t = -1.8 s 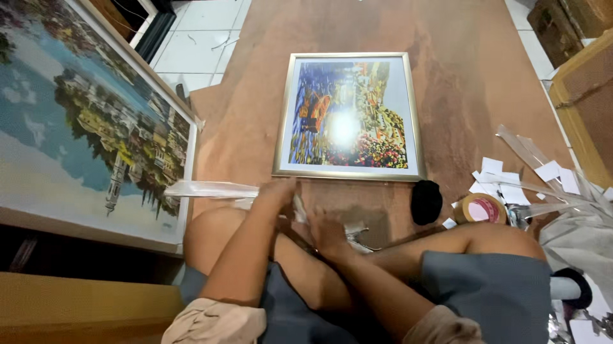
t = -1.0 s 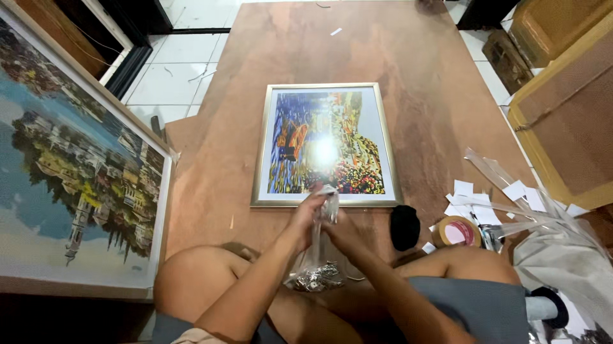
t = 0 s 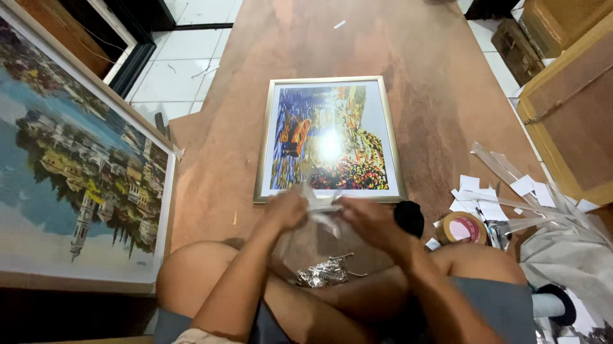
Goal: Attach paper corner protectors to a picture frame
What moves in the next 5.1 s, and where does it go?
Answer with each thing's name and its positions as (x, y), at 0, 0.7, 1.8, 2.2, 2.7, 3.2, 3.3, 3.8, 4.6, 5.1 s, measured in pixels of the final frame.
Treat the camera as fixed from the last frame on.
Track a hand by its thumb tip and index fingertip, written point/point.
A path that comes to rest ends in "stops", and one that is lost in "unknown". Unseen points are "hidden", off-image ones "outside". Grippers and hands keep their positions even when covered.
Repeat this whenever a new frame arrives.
long clear plastic wrap: (321, 205) (323, 204) (336, 227) (344, 215) (327, 211) (346, 209) (345, 211) (342, 214) (345, 198) (353, 196)
left hand: (307, 211)/(304, 200) (318, 211)/(312, 198) (333, 215)/(335, 206) (342, 213)/(343, 197) (320, 193)/(319, 188) (352, 211)/(344, 205) (353, 213)/(345, 204) (355, 215)/(332, 197) (342, 205)/(343, 200) (339, 193)/(331, 193)
right hand: (340, 212)/(334, 212) (318, 239)/(325, 236) (345, 207)/(341, 208) (352, 199)/(349, 202) (334, 215)/(334, 215) (351, 190)/(348, 203) (350, 193)/(346, 201) (341, 215)/(337, 203) (356, 204)/(352, 188) (379, 195)/(382, 190)

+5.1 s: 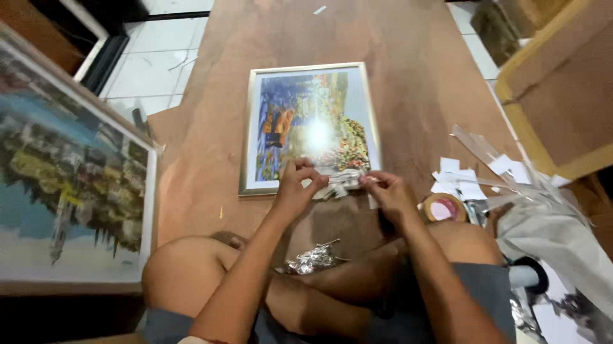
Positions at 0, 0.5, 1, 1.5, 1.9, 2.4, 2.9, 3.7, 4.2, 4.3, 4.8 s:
small clear plastic scrap: hidden (299, 210) (299, 210) (299, 210) (299, 210) (299, 210) (300, 207) (299, 245) (298, 272) stops
white paper corner protector: hidden hidden hidden hidden hidden (477, 179) (446, 158) (332, 216) (320, 247) hidden hidden
black cloth: (388, 225) (388, 225) (388, 225) (388, 225) (388, 225) (388, 225) (388, 225) (403, 227) (412, 228) (402, 224) (316, 195)
brown tape roll with pink label: (442, 209) (442, 209) (442, 209) (462, 223) (510, 266) (510, 266) (510, 266) (510, 266) (510, 266) (510, 266) hidden
left hand: (326, 180)/(318, 181) (492, 264)/(504, 246) (540, 291)/(549, 286) (520, 284)/(535, 274) (522, 283)/(538, 272) (509, 286)/(512, 270) (321, 221)/(297, 202) (322, 215)/(318, 230) (318, 258)/(318, 245) (315, 258)/(317, 245) (317, 263)/(313, 257)

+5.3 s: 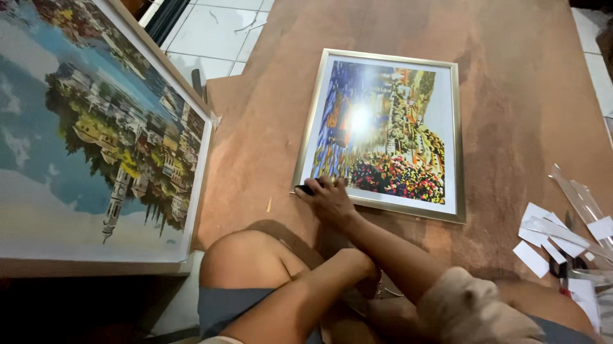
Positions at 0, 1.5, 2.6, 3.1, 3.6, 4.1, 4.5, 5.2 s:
silver-framed boat picture: (385, 131) (385, 131) (385, 138) (421, 77) (374, 97) (384, 100) (408, 118) (421, 149)
white paper corner protector: hidden (364, 270) (297, 163) (305, 130) (275, 125) outside outside outside
black cloth: (308, 189) hidden hidden hidden (532, 275) stops
left hand: (352, 276)/(345, 270) (376, 261)/(366, 252) (305, 151)/(304, 160) (294, 82)/(301, 103) (251, 77)/(270, 104) unknown
right hand: (314, 199)/(299, 190) (473, 243)/(471, 226) (488, 153)/(471, 160) (604, 126)/(553, 121) (552, 156)/(517, 139) (555, 153)/(530, 136) outside outside

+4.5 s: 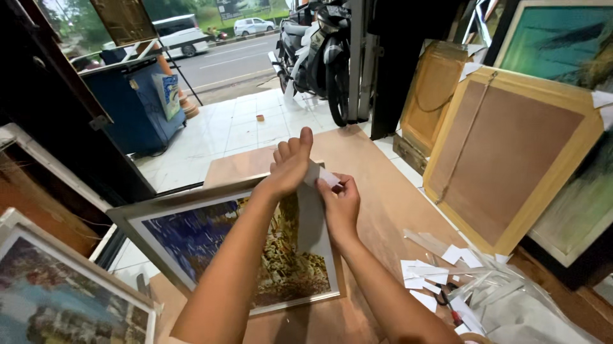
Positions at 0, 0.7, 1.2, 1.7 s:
silver-framed boat picture: (244, 250) (243, 265) (249, 258) (268, 244)
left hand: (312, 130)/(306, 151) (320, 194)/(305, 196) (326, 192)/(313, 187) (324, 186)/(297, 189)
right hand: (318, 183)/(334, 176) (329, 195)/(357, 194) (327, 195)/(334, 185) (379, 217)/(375, 222)

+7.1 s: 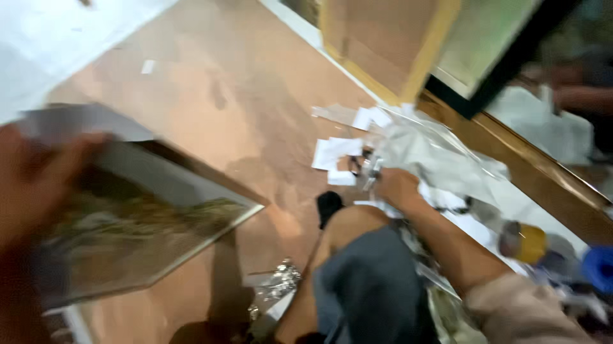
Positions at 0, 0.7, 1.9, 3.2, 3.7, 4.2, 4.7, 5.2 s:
white paper corner protector: hidden (201, 319) outside (98, 263) (109, 158) (103, 151) (158, 339) outside
blue and metal stapler: (371, 174) (263, 228) (316, 296) (198, 201) (147, 101) (138, 142) (201, 247) outside
right hand: (375, 184)/(382, 182) (257, 249)/(240, 210) outside/(239, 343) (176, 225)/(168, 205) (125, 133)/(150, 134) (114, 168)/(80, 140) (226, 328)/(168, 228) outside

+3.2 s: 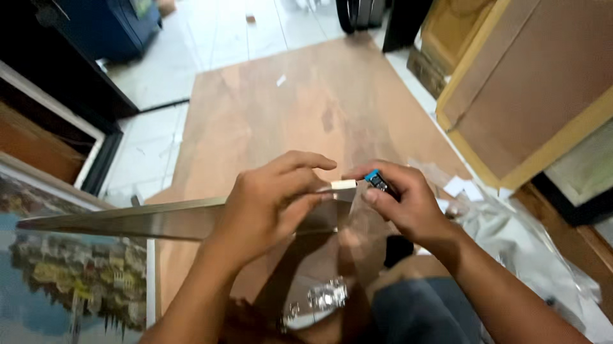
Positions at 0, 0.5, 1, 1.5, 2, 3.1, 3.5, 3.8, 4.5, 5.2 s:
silver-framed boat picture: (196, 220) (224, 191) (222, 190) (181, 272) (219, 300) (220, 295) (221, 292) (222, 289) (219, 287) (278, 173)
white paper corner protector: (343, 188) (328, 133) (330, 127) (341, 255) (359, 332) (359, 322) (361, 320) (359, 319) (355, 313) (451, 131)
blue and metal stapler: (379, 183) (366, 108) (353, 131) (363, 215) (361, 317) (363, 306) (353, 296) (343, 303) (338, 303) (494, 124)
left hand: (321, 195)/(323, 195) (318, 132)/(311, 133) (319, 127)/(301, 108) (342, 270)/(323, 248) outside/(336, 316) (354, 343)/(336, 308) (358, 339)/(338, 308) (355, 336)/(328, 310) (352, 329)/(328, 282) (299, 159)/(264, 178)
right hand: (364, 191)/(349, 178) (342, 122)/(351, 128) (327, 140)/(321, 116) (357, 281)/(342, 193) (358, 334)/(344, 308) (362, 330)/(344, 293) (358, 335)/(326, 290) (350, 335)/(316, 297) (346, 322)/(332, 300) (466, 122)/(466, 127)

